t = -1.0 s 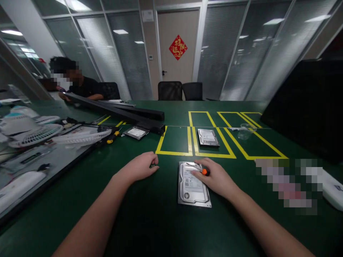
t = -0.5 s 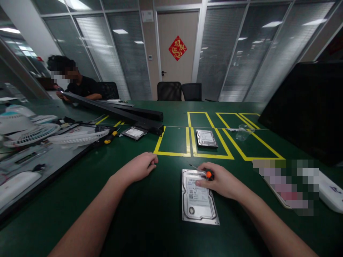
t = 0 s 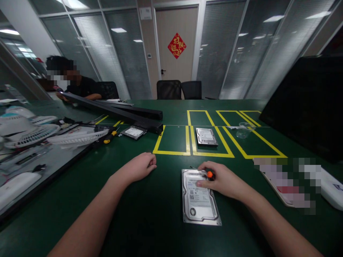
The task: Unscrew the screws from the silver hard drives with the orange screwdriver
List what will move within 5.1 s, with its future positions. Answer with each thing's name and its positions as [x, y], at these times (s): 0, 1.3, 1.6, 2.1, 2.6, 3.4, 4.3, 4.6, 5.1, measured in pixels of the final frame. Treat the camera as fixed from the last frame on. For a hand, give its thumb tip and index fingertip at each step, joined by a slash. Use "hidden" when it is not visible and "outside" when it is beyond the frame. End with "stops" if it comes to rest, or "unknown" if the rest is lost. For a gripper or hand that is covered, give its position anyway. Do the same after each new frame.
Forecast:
orange and black screwdriver: [208, 174] [210, 167] [209, 169] [209, 168] [209, 169] [212, 140] [187, 145] stops
left hand: [155, 167]/[153, 168] [180, 165]/[179, 167] [183, 169]/[182, 170] [183, 169]/[183, 170] [183, 170]/[182, 172] [181, 172]/[183, 169] stops
right hand: [198, 183]/[199, 174] [199, 166]/[203, 167] [198, 167]/[203, 169] [198, 167]/[202, 170] [198, 167]/[202, 170] [213, 148]/[215, 141] [184, 147]/[182, 136] [184, 148]/[182, 136] [182, 149]/[180, 138]

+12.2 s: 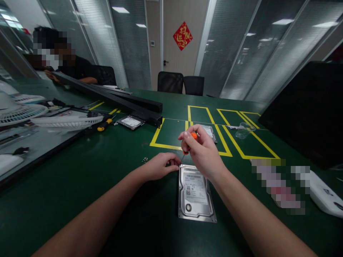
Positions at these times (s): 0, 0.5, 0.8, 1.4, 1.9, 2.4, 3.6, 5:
orange and black screwdriver: [188, 146] [188, 145] [187, 146] [186, 146] [186, 147] [186, 147] [185, 145] [213, 201]
left hand: [179, 169]/[181, 166] [179, 169]/[181, 166] [179, 169]/[181, 167] [179, 169]/[181, 167] [179, 169]/[181, 167] [179, 169]/[181, 166] [179, 169]/[181, 167] [149, 159]/[146, 160]
right hand: [186, 132]/[188, 136] [187, 131]/[189, 136] [186, 131]/[187, 136] [186, 131]/[188, 137] [183, 134]/[188, 136] [183, 133]/[187, 136] [186, 131]/[180, 139] [205, 229]/[192, 179]

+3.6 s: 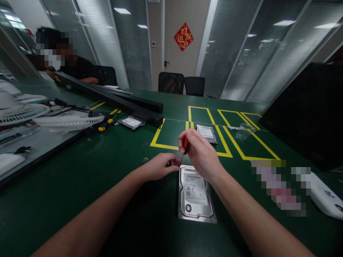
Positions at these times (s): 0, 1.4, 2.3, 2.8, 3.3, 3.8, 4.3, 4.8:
orange and black screwdriver: [185, 146] [213, 201] [209, 190] [213, 190] [219, 177] [214, 172] [212, 173] [212, 174]
left hand: [179, 169]/[181, 167] [149, 159]/[146, 160] [196, 161]/[188, 164] [204, 172]/[194, 171] [188, 161]/[186, 164] [173, 151]/[170, 156] stops
right hand: [187, 132]/[181, 140] [205, 230]/[192, 179] [194, 181]/[191, 174] [200, 179]/[197, 175] [206, 171]/[203, 168] stops

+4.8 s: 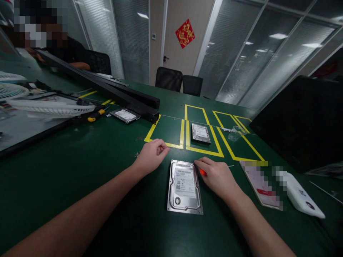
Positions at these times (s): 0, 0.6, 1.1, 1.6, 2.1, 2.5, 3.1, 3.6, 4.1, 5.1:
orange and black screwdriver: [204, 172] [204, 172] [204, 172] [206, 172] [205, 171] [209, 170] [225, 130] [212, 140] [211, 141] [207, 141]
left hand: [168, 148]/[165, 153] [168, 149]/[166, 153] [169, 149]/[166, 153] [168, 149]/[166, 153] [169, 150]/[165, 154] [169, 150]/[167, 154] [178, 171]/[172, 162] stops
right hand: [201, 167]/[195, 164] [199, 167]/[195, 165] [199, 167]/[195, 164] [200, 167]/[195, 165] [199, 167]/[195, 166] [201, 165]/[197, 163] [234, 117]/[225, 126] [213, 128]/[210, 136] [213, 128]/[211, 137] [210, 126]/[206, 133]

